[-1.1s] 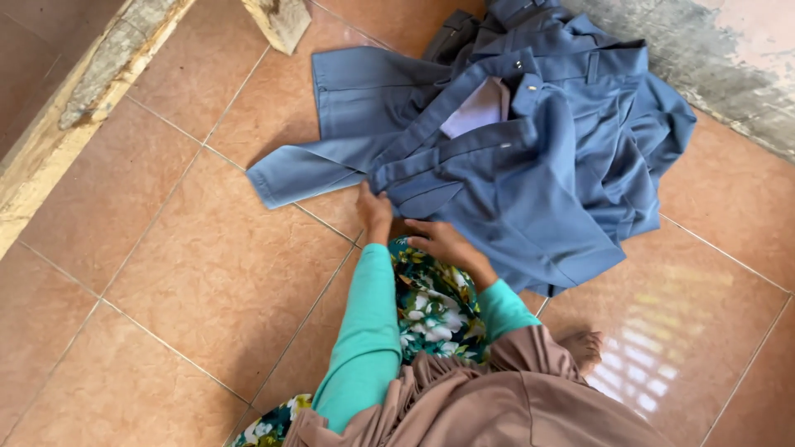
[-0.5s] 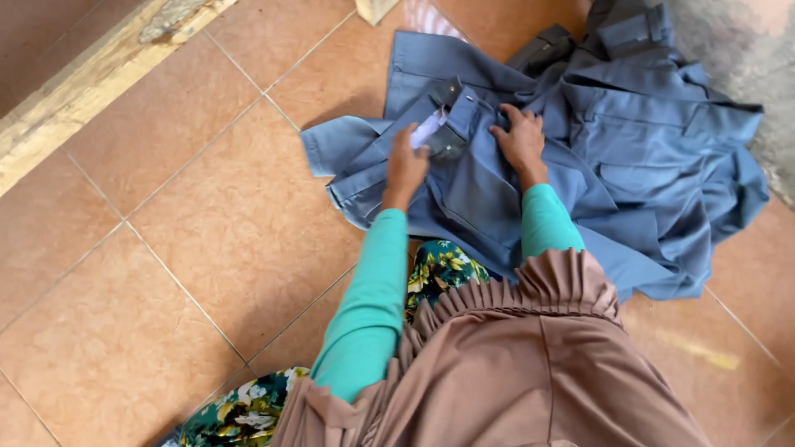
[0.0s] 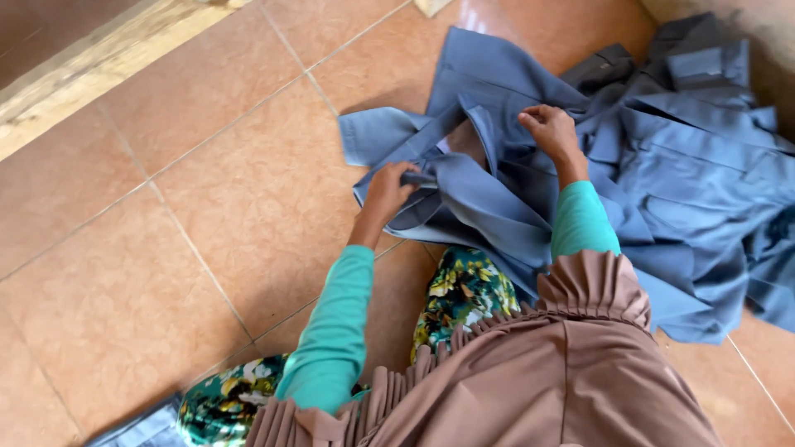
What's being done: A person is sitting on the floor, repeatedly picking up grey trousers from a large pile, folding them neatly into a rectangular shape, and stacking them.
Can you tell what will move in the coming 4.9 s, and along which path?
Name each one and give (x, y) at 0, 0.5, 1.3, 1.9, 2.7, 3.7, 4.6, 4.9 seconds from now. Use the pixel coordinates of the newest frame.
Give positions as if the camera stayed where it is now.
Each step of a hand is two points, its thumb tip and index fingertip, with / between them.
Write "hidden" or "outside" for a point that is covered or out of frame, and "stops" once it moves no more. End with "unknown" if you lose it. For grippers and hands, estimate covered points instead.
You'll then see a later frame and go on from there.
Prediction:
blue-grey trousers: (515, 211) (494, 198) (505, 203) (462, 149) (312, 225) (263, 269) (225, 289) (218, 280)
left hand: (419, 188)/(420, 171) (376, 192)/(376, 177) (344, 107)/(357, 87) (288, 215)/(294, 212) (165, 378)/(172, 374) (196, 339)/(217, 331) (96, 397)/(143, 378) (151, 378)/(135, 404)
right hand: (515, 117)/(520, 112) (433, 129)/(435, 121) (496, 160)/(512, 151) (437, 193)/(426, 185) (283, 299)/(278, 297) (318, 286)/(319, 279) (392, 290)/(360, 277) (382, 256)/(355, 248)

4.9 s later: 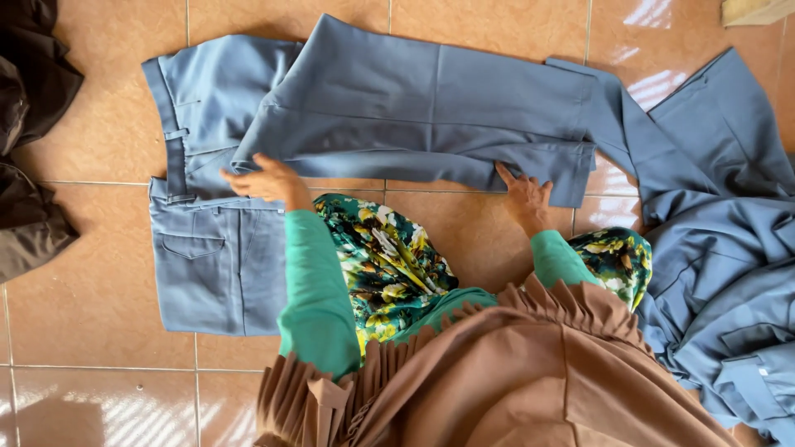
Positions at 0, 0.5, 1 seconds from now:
left hand: (263, 155)/(236, 168) (374, 173)/(378, 155) (367, 147)/(366, 143)
right hand: (519, 191)/(498, 170) (486, 153)/(490, 151) (548, 162)/(580, 158)

